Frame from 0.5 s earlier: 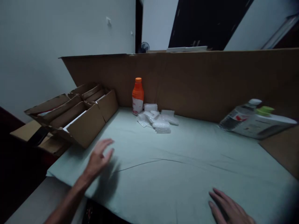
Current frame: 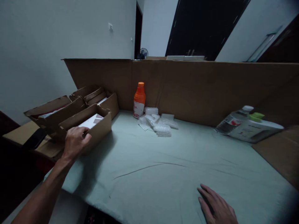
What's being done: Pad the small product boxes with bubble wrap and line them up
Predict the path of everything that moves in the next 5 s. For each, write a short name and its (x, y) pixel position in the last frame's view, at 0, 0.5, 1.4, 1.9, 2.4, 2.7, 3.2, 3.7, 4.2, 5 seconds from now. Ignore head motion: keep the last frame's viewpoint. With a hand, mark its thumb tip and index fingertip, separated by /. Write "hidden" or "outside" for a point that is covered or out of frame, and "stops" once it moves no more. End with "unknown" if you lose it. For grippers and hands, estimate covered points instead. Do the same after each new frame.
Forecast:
cardboard box with white product carton: (89, 127) (129, 168) (138, 157) (139, 155) (140, 152) (141, 151) (134, 137) stops
bubble wrap sheet: (169, 121) (169, 121) (169, 121) (169, 121) (180, 132) (177, 137) (170, 148) (171, 162) (171, 162) (166, 158)
left hand: (89, 133)/(90, 132) (101, 176)/(90, 153) (126, 168)/(119, 162) unknown
right hand: (201, 198)/(197, 189) (165, 203)/(164, 176) (179, 141)/(174, 136) (176, 128)/(174, 124) (187, 135)/(183, 133) (172, 160)/(170, 163) (175, 156)/(171, 151) (147, 141)/(154, 140) (143, 147)/(148, 140) (171, 162)/(170, 159)

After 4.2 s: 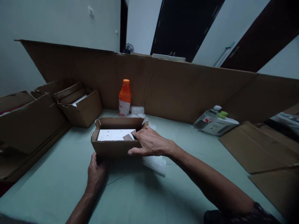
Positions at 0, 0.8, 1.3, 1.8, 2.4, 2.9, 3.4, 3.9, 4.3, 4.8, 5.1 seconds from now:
bubble wrap sheet: (156, 164) (152, 158) (152, 172) (151, 194) (152, 187) (152, 182) (150, 181) stops
left hand: (107, 157)/(101, 150) (105, 174)/(96, 163) (144, 201)/(145, 179) (141, 214)/(146, 215) (139, 218)/(143, 220) (142, 203)/(139, 191) (139, 201)/(138, 188) (138, 201)/(139, 188) (137, 218)/(148, 208) (140, 202)/(143, 195) (141, 205)/(142, 191)
right hand: (127, 153)/(133, 143) (156, 161)/(156, 158) (159, 199)/(157, 199) (150, 200)/(148, 189) (157, 146)/(154, 146) (165, 192)/(159, 182) (159, 198)/(154, 190) outside/(152, 215) (158, 216)/(152, 212) (162, 218)/(158, 208) (157, 211)/(152, 204)

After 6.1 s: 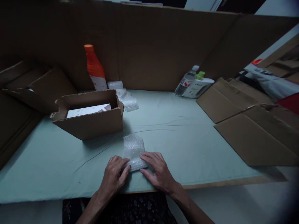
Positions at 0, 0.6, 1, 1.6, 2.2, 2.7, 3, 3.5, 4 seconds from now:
bubble wrap sheet: (134, 153) (131, 153) (130, 154) (131, 154) (131, 154) (131, 155) (131, 154) (131, 161) (129, 160)
left hand: (129, 165)/(131, 161) (127, 165)/(129, 159) (129, 165)/(128, 155) (127, 160)/(128, 155) (125, 157)/(126, 153) (125, 161)/(127, 154) (124, 156)/(126, 152) (126, 167)/(125, 153) (126, 164)/(126, 159)
right hand: (141, 168)/(139, 159) (139, 164)/(136, 156) (138, 164)/(136, 160) (138, 162)/(136, 152) (138, 160)/(136, 151) (137, 158)/(135, 154) (136, 162)/(133, 150) (134, 163)/(131, 158) (131, 162)/(130, 145)

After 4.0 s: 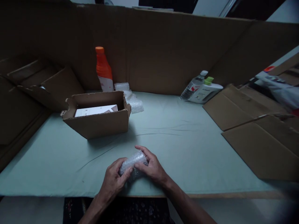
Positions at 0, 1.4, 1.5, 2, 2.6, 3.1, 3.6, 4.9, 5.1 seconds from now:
bubble wrap sheet: (134, 163) (133, 182) (132, 183) (133, 181) (137, 170) (140, 105) (138, 109) (141, 115) (159, 117)
left hand: (130, 167)/(130, 162) (125, 160)/(137, 171) (125, 161)/(139, 178) (126, 166)/(129, 163) (119, 156)/(122, 155) (113, 148)/(116, 149) (116, 151)/(119, 151) (115, 152)/(119, 151) (106, 150)/(108, 148)
right hand: (135, 165)/(135, 148) (137, 172)/(129, 173) (137, 172)/(128, 173) (139, 174)/(129, 173) (134, 157)/(128, 155) (126, 90)/(129, 91) (120, 96)/(123, 95) (120, 99)/(122, 102) (130, 94)/(130, 98)

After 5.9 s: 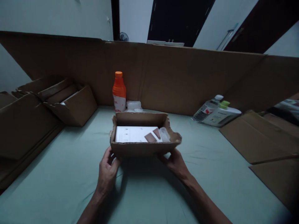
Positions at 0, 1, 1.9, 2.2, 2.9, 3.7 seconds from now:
cardboard box with white product carton: (143, 137) (161, 141) (169, 138) (207, 141) (240, 136) (241, 134)
left hand: (119, 154)/(115, 144) (142, 149)/(138, 142) (152, 145)/(146, 140) (167, 159)/(159, 150) (159, 165)/(157, 160) (158, 167)/(156, 161)
right hand: (156, 152)/(157, 148) (174, 164)/(177, 149) (187, 162)/(194, 138) (215, 161)/(229, 148) (233, 148)/(268, 149) (245, 161)/(258, 157)

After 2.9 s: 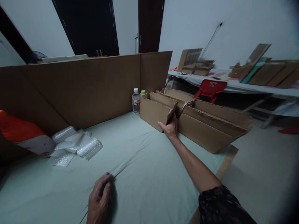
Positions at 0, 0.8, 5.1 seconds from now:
right hand: (159, 121)/(172, 112) (166, 127)/(170, 119) unknown

